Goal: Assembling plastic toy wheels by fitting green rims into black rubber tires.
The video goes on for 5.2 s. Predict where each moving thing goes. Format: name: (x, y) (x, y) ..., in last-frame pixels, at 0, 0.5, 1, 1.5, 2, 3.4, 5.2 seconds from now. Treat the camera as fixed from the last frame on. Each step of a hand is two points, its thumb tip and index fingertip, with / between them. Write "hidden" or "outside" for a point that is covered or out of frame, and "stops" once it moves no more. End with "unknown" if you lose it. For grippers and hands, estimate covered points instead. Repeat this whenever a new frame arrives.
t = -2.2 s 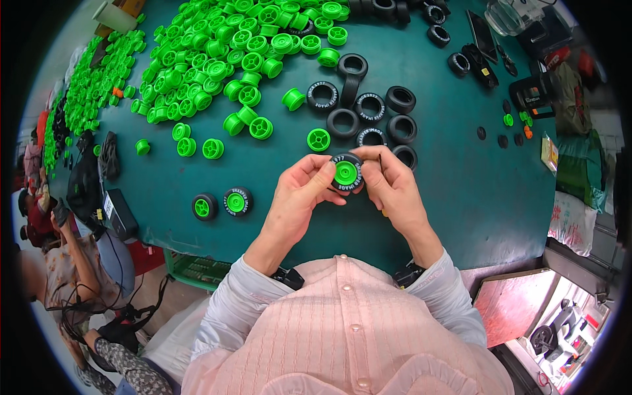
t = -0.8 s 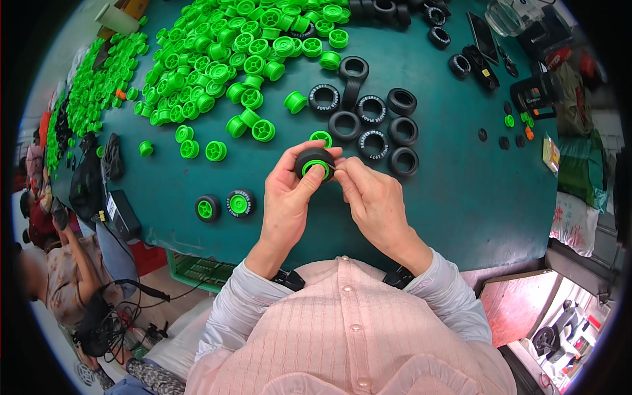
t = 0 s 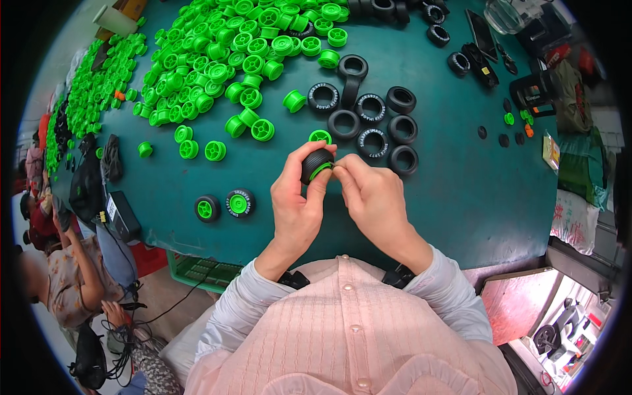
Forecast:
assembled toy wheel, green rim in black tire: (318, 166) (319, 165) (321, 166) (325, 161) (327, 161) (329, 154) (329, 160)
small yellow-handled pry tool: (336, 166) (336, 164) (368, 183) hidden hidden hidden hidden
left hand: (327, 170)/(323, 144) (328, 168)/(324, 144) (334, 170)/(332, 149) (338, 165)/(335, 137) (339, 164)/(332, 134) (340, 160)/(338, 132) (342, 162)/(344, 137)
right hand: (339, 176)/(344, 176) (340, 168)/(342, 162) (343, 176)/(340, 149) (345, 172)/(344, 139) (348, 169)/(344, 139) (347, 163)/(348, 134) (343, 168)/(347, 143)

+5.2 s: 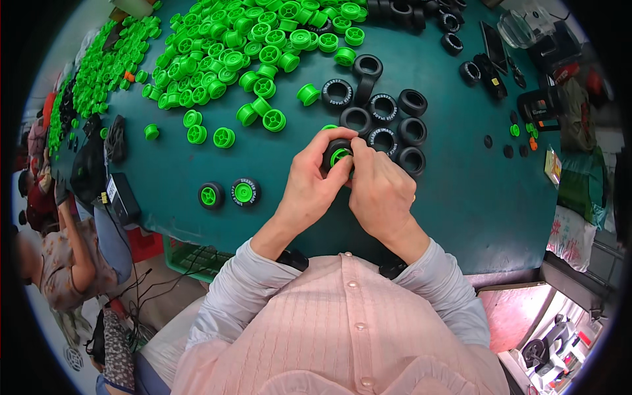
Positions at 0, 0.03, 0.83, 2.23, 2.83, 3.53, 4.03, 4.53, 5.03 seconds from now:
assembled toy wheel, green rim in black tire: (339, 155) (338, 155) (340, 158) (350, 170) (352, 167) (347, 169) (349, 169) (344, 162) (292, 180)
small yellow-handled pry tool: hidden hidden hidden (382, 172) (385, 185) (382, 190) (380, 194) (386, 185) (396, 237)
left hand: (352, 158)/(355, 134) (353, 159)/(356, 135) (359, 167)/(361, 144) (343, 161)/(347, 155) (347, 162)/(348, 136) (345, 163)/(350, 149) (339, 161)/(346, 150) (344, 182)/(338, 135) (307, 196)/(288, 156)
right hand: (352, 165)/(358, 140) (351, 165)/(358, 140) (354, 172)/(354, 139) (358, 160)/(359, 166) (365, 153)/(358, 166) (353, 164)/(355, 171) (363, 153)/(354, 177) (358, 172)/(357, 155) (392, 171)/(374, 173)

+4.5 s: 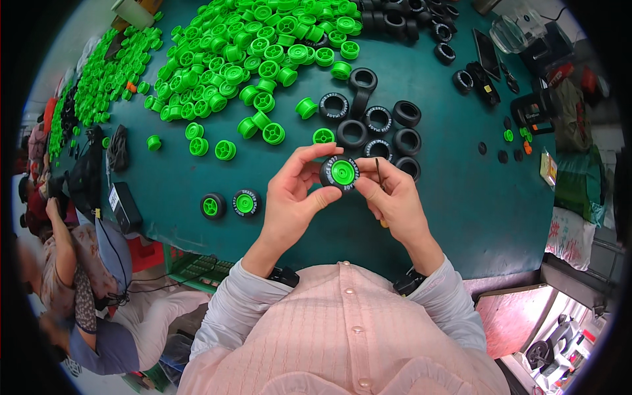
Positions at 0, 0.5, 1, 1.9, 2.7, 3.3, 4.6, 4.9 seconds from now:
assembled toy wheel, green rim in black tire: (341, 173) (291, 191) (246, 183) (246, 186) (182, 251) hidden hidden hidden
assembled toy wheel, green rim in black tire: (246, 202) (246, 202) (246, 202) (249, 210) (197, 262) hidden hidden hidden
green plastic rim: (225, 150) (225, 150) (225, 150) (225, 150) (225, 150) (225, 150) (373, 210) (389, 195)
black rubber tire with white lettering: (377, 152) (377, 152) (377, 152) (377, 152) (377, 152) (377, 152) (370, 157) (360, 169)
small yellow-handled pry tool: (381, 195) (390, 243) (401, 352) (372, 350) (351, 302) (377, 227) (429, 224) (416, 215)
left hand: (341, 192)/(334, 147) (306, 206)/(287, 168) (257, 195)/(236, 161) (272, 206)/(245, 174) (165, 251)/(176, 250) (202, 174)/(193, 161) (363, 182)/(374, 161) (353, 167)/(362, 146)
right hand: (354, 182)/(354, 166) (386, 180)/(369, 183) outside outside (410, 343)/(406, 347) (362, 200)/(344, 217) (368, 222)/(381, 203) (387, 209)/(395, 183)

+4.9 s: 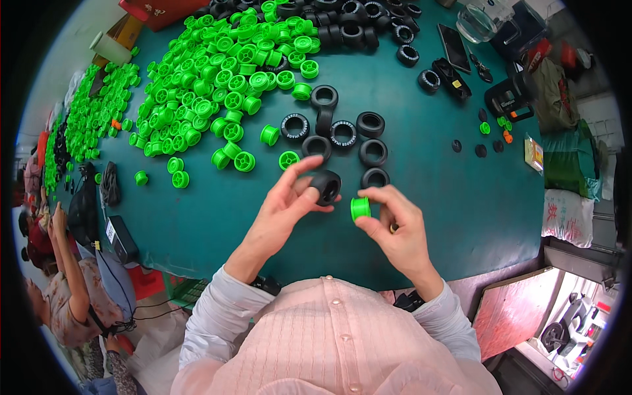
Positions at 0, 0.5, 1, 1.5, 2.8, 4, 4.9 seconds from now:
green plastic rim: (360, 208) (324, 203) (310, 195) (306, 186) (286, 173) (313, 189) (308, 188)
black rubber tire with white lettering: (325, 188) (310, 198) (333, 204) (334, 196) (315, 184) (311, 188) (305, 186)
small yellow-handled pry tool: (390, 225) (355, 211) hidden hidden hidden hidden (346, 191)
left hand: (318, 187)/(327, 164) (305, 196)/(317, 181) (329, 207)/(334, 194) (327, 206)/(336, 189) (301, 176)/(314, 168) (300, 183)/(308, 165) (305, 191)/(306, 181)
right hand: (357, 223)/(363, 197) (319, 217)/(320, 187) (316, 225)/(340, 191) (314, 207)/(326, 179) (310, 184)/(330, 172) (324, 190)/(330, 182) (314, 189)/(321, 179)

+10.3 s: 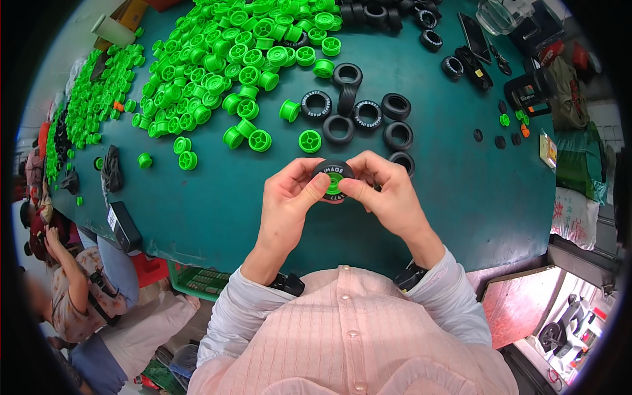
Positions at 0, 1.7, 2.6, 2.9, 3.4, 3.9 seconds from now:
green plastic rim: (333, 183) (332, 179) (340, 187) (334, 184) (299, 174) (311, 171)
black rubber tire with white lettering: (333, 181) (332, 177) (341, 186) (337, 181) (300, 172) (310, 167)
small yellow-handled pry tool: hidden hidden hidden hidden (352, 170) (329, 169)
left hand: (327, 174)/(331, 164) (323, 169)/(329, 162) (326, 170)/(340, 172) (321, 170)/(341, 169) (299, 172)/(299, 143) (315, 171)/(310, 146)
right hand: (340, 184)/(345, 179) (338, 176)/(343, 164) (346, 193)/(339, 164) (340, 194)/(335, 156) (352, 177)/(351, 174) (334, 176)/(342, 176)

